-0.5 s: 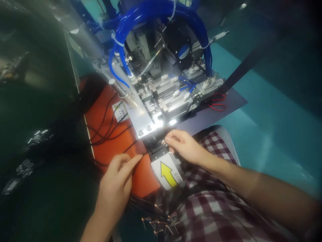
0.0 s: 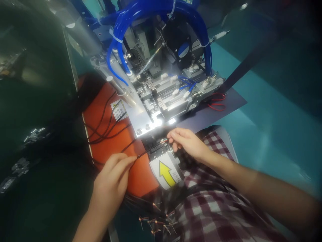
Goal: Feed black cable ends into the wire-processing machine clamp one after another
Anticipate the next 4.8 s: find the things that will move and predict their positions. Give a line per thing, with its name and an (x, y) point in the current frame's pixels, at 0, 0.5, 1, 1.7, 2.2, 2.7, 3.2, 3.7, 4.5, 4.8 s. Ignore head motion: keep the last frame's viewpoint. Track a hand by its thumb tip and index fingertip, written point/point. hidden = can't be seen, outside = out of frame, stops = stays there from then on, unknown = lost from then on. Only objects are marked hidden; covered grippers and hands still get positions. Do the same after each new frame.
black cable with stripped end: (144, 154) (144, 153) (145, 153) (142, 157) (136, 155) (133, 148) (129, 144) (131, 148) (123, 155) (123, 155)
black cable with stripped end: hidden hidden hidden hidden hidden hidden hidden hidden (144, 178) (148, 170)
left hand: (128, 165)/(134, 161) (129, 164)/(134, 161) (130, 164)/(135, 160) (128, 166)/(135, 162) (126, 162)/(136, 158) (124, 151)/(133, 149) (129, 147)/(130, 143) (126, 154)/(131, 149) (132, 197)/(142, 190) (147, 179)/(151, 180)
right hand: (171, 133)/(169, 140) (166, 141)/(169, 144) (168, 136)/(170, 143) (185, 147)/(189, 156) (195, 168)/(201, 177) (191, 184)/(200, 190) (186, 189)/(192, 194) (180, 209)/(178, 211) outside (176, 170)/(174, 173)

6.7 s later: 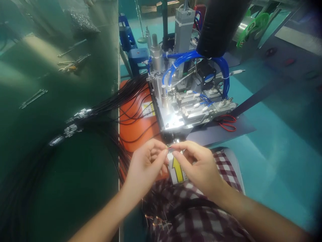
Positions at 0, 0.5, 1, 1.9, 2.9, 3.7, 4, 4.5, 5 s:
left hand: (170, 151)/(166, 152) (170, 150)/(165, 152) (168, 150)/(164, 152) (168, 147)/(165, 149) (168, 149)/(165, 152) (172, 157)/(169, 161) (170, 153)/(166, 155) (169, 149)/(166, 152) (169, 147)/(163, 149)
right hand: (176, 153)/(172, 151) (175, 159)/(168, 149) (173, 166)/(166, 151) (170, 152)/(171, 157) (169, 151)/(170, 150) (173, 149)/(172, 154) (171, 147)/(169, 152) (169, 151)/(170, 153) (170, 148)/(172, 154)

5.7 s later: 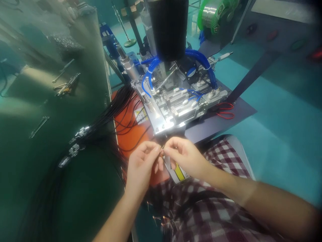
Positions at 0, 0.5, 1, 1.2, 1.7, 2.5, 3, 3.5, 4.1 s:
right hand: (164, 150)/(167, 156) (166, 150)/(166, 155) (167, 150)/(168, 156) (163, 152)/(166, 157) (166, 147)/(166, 153) (168, 148)/(168, 149) (163, 149)/(162, 145) (164, 145)/(166, 147) (163, 146)/(165, 148)

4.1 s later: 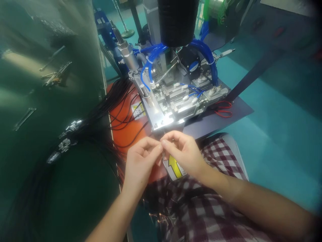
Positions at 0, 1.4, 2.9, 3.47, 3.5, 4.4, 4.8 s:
left hand: (164, 146)/(161, 150) (159, 143)/(157, 147) (158, 147)/(162, 146) (159, 145)/(163, 141) stops
right hand: (162, 142)/(163, 145) (157, 142)/(162, 148) (176, 137)/(177, 141) (175, 138)/(177, 141) stops

